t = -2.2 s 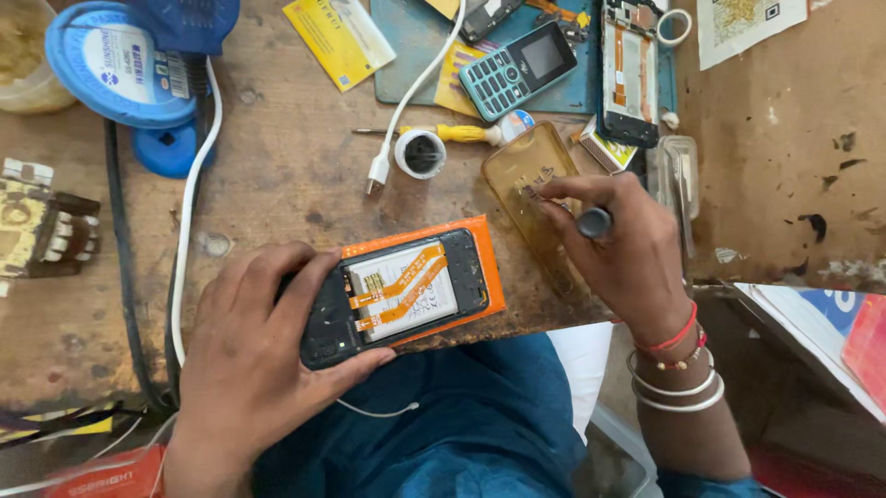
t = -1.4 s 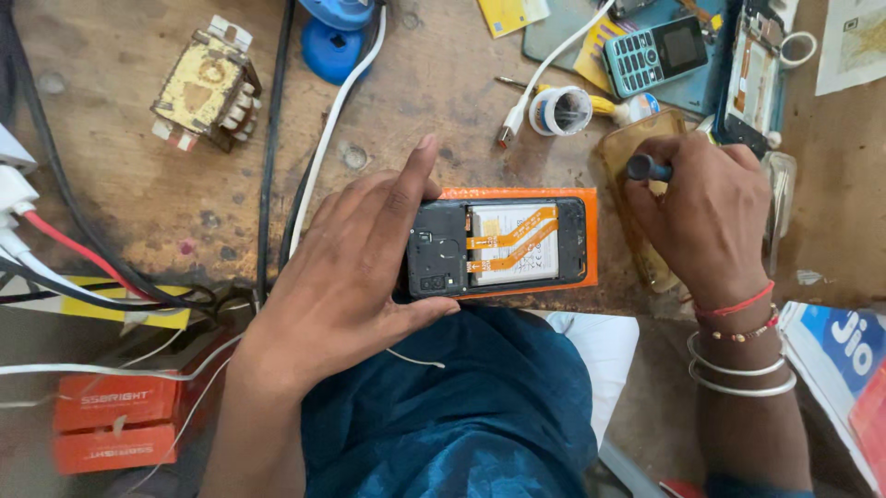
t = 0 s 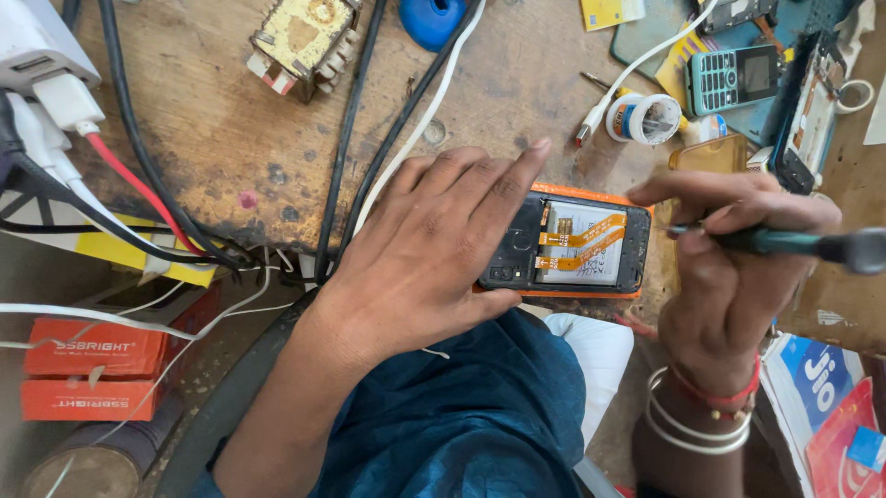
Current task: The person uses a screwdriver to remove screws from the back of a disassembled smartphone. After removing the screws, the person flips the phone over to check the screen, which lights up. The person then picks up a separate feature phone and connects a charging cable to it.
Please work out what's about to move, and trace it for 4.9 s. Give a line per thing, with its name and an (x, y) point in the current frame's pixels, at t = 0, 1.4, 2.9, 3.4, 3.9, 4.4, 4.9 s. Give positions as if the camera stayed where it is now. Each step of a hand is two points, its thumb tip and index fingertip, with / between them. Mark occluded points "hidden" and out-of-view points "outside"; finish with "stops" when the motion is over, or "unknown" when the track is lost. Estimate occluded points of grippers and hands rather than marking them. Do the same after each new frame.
black and blue precision screwdriver: (775, 242) (671, 209) (666, 187) (607, 187) (615, 182) (619, 183) (608, 192)
left hand: (514, 302)/(537, 138) (524, 300)/(546, 154) (520, 303)/(545, 174) (517, 316)/(534, 118) (522, 322)/(523, 108) (513, 317)/(529, 110) (489, 311)/(525, 112)
right hand: (681, 212)/(802, 217) (604, 208)/(759, 224) (591, 200)/(750, 176) (569, 211)/(706, 161) (565, 220)/(691, 168) (563, 210)/(699, 165) (557, 220)/(666, 159)

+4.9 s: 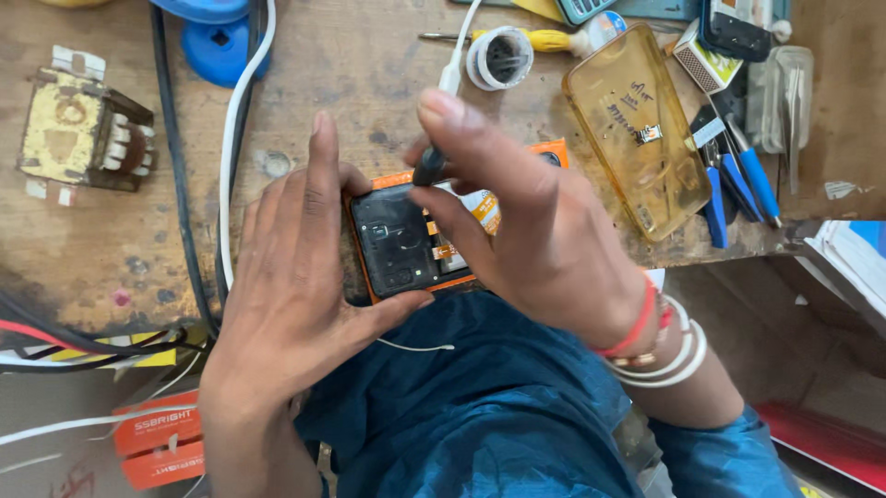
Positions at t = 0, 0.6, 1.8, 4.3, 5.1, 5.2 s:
black and blue precision screwdriver: (432, 162) (447, 141) (471, 136) (687, 285) (604, 352) (583, 367)
opened black smartphone with exposed battery: (446, 230) (450, 224) (455, 217) (465, 208) stops
left hand: (415, 307)/(312, 113) (434, 302)/(314, 114) (432, 302)/(319, 112) outside (496, 308)/(512, 287) (492, 314)/(506, 293)
right hand: (416, 203)/(445, 112) (416, 198)/(465, 90) (439, 182)/(511, 65) (644, 298)/(734, 250) (526, 313)/(570, 291) (541, 309)/(561, 296)

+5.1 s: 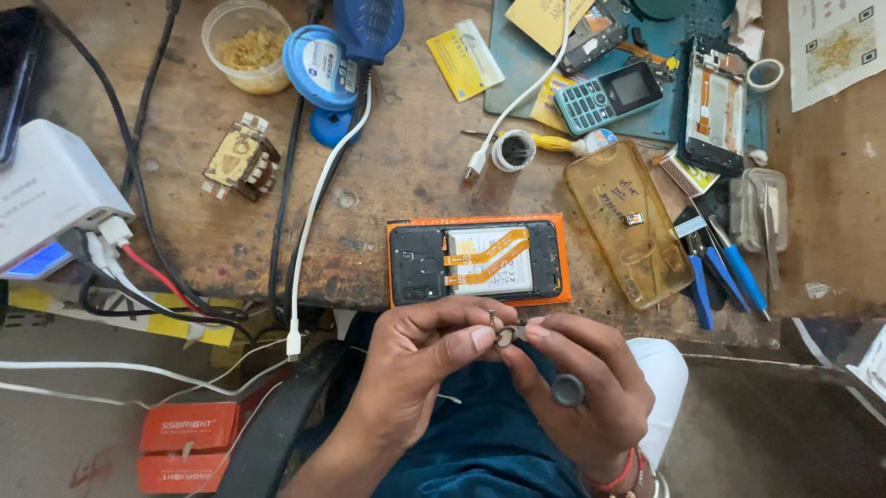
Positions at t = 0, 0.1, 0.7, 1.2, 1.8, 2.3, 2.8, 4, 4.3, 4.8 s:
black and blue precision screwdriver: (565, 389) (544, 397) (545, 370) (500, 372) (456, 305) (454, 306) (450, 313) (455, 312) (452, 310) (445, 300)
small fingerprint sensor with flex cable: (503, 333) (502, 336) (488, 336) (459, 316) (417, 260) stops
left hand: (477, 333)/(495, 321) (476, 342)/(491, 330) (465, 350)/(471, 337) (451, 324)/(454, 312) (382, 282)/(382, 251) (385, 292)/(389, 254) (390, 301)/(405, 253) (411, 315)/(406, 256) (410, 313)/(406, 260) (416, 300)/(403, 255)
right hand: (507, 350)/(538, 328) (518, 346)/(529, 329) (505, 354)/(511, 335) (465, 333)/(474, 311) (459, 284)/(436, 259) (458, 283)/(426, 261) (462, 291)/(424, 266) (452, 315)/(428, 267) (453, 314)/(424, 264) (435, 296)/(424, 257)

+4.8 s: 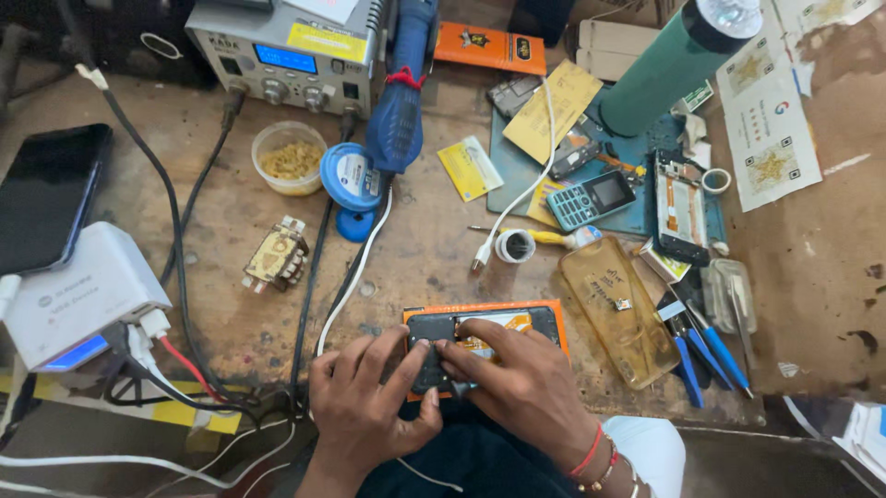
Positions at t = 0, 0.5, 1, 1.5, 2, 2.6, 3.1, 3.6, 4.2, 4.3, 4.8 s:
black and blue precision screwdriver: (462, 387) (478, 384) (793, 351) (614, 322) (617, 322) (521, 347) (476, 367) (484, 410) (477, 416) (482, 411) (474, 410)
opened black smartphone with exposed battery: (482, 342) (482, 342) (478, 353) (476, 355) (482, 351) (475, 349) (460, 345) (467, 345) stops
left hand: (433, 386)/(422, 342) (434, 382)/(416, 332) (428, 390)/(416, 349) (433, 386)/(412, 354) (445, 385)/(419, 347) (462, 389)/(421, 338) (459, 385)/(399, 325) (464, 387)/(399, 323) (464, 385)/(405, 318) (463, 379)/(403, 313) (464, 381)/(401, 311)
right hand: (451, 382)/(442, 345) (465, 369)/(455, 335) (704, 325)/(749, 343) (600, 327)/(606, 304) (608, 312)/(617, 310) (488, 339)/(505, 334) (443, 356)/(459, 352) (445, 385)/(459, 386) (439, 384)/(452, 388) (441, 384)/(457, 389) (440, 384)/(449, 382)

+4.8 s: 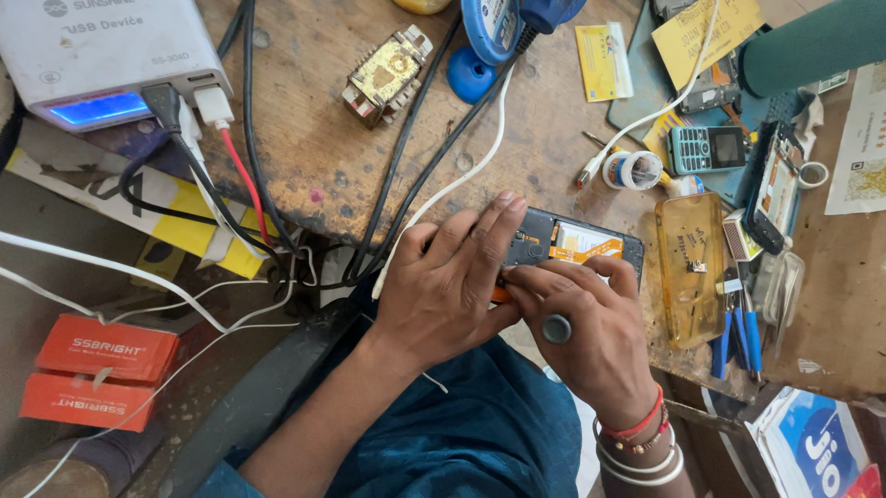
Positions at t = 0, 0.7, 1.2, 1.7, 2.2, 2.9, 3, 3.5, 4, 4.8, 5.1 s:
black and blue precision screwdriver: (555, 328) (613, 296) (598, 297) (591, 291) (559, 300) hidden hidden hidden hidden (594, 289) (742, 287)
opened black smartphone with exposed battery: (563, 256) (565, 255) (566, 254) (569, 254) (569, 256) (558, 257) (556, 258) (554, 255) (566, 263) (545, 264) (539, 266)
left hand: (535, 296)/(514, 201) (538, 300)/(513, 202) (536, 301)/(513, 203) (542, 299)/(511, 205) (534, 300)/(510, 203) (492, 294)/(486, 219) (489, 288)/(480, 216) (487, 297)/(475, 208) (495, 288)/(488, 207) (492, 299)/(467, 206) (489, 297)/(463, 204)
right hand: (512, 292)/(543, 293) (575, 293)/(723, 295) (564, 293)/(693, 291) (559, 289)/(678, 286) (504, 317)/(618, 312) (476, 295)/(540, 244) (487, 296)/(559, 251) (495, 307)/(560, 262) (491, 291)/(584, 245) (542, 310)/(643, 253) (687, 286)/(845, 262)

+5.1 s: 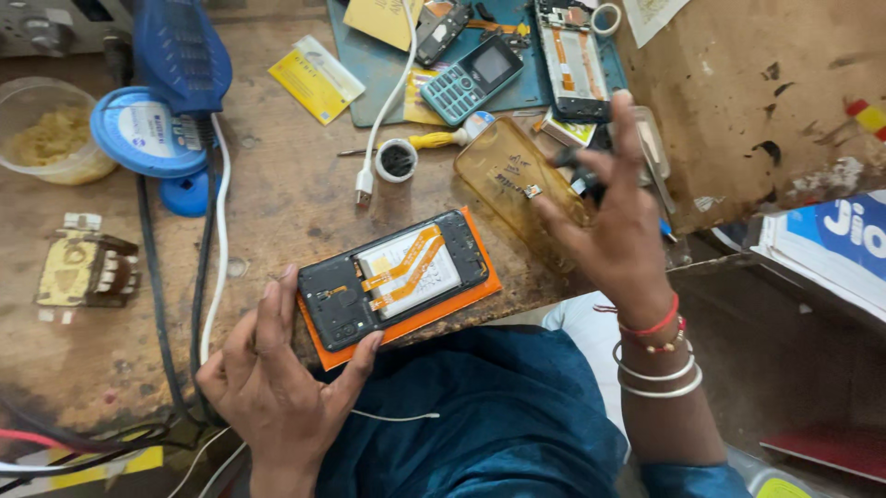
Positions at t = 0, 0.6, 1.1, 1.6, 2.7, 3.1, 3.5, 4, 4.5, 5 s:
black and blue precision screwdriver: (579, 176) (540, 194) (570, 208) (536, 277) (494, 300) (532, 301) (574, 247) (553, 249) (551, 248) (551, 238)
left hand: (373, 333)/(269, 285) (374, 331)/(272, 283) (384, 336)/(281, 277) (386, 347)/(278, 282) (380, 353)/(276, 288) stops
right hand: (545, 200)/(633, 100) (532, 200)/(572, 109) (549, 193)/(602, 133) (508, 270)/(547, 210) (483, 268)/(522, 219) (512, 265)/(568, 209) (543, 249)/(665, 232) (528, 245)/(634, 229) (526, 246)/(630, 227) (527, 236)/(634, 210)

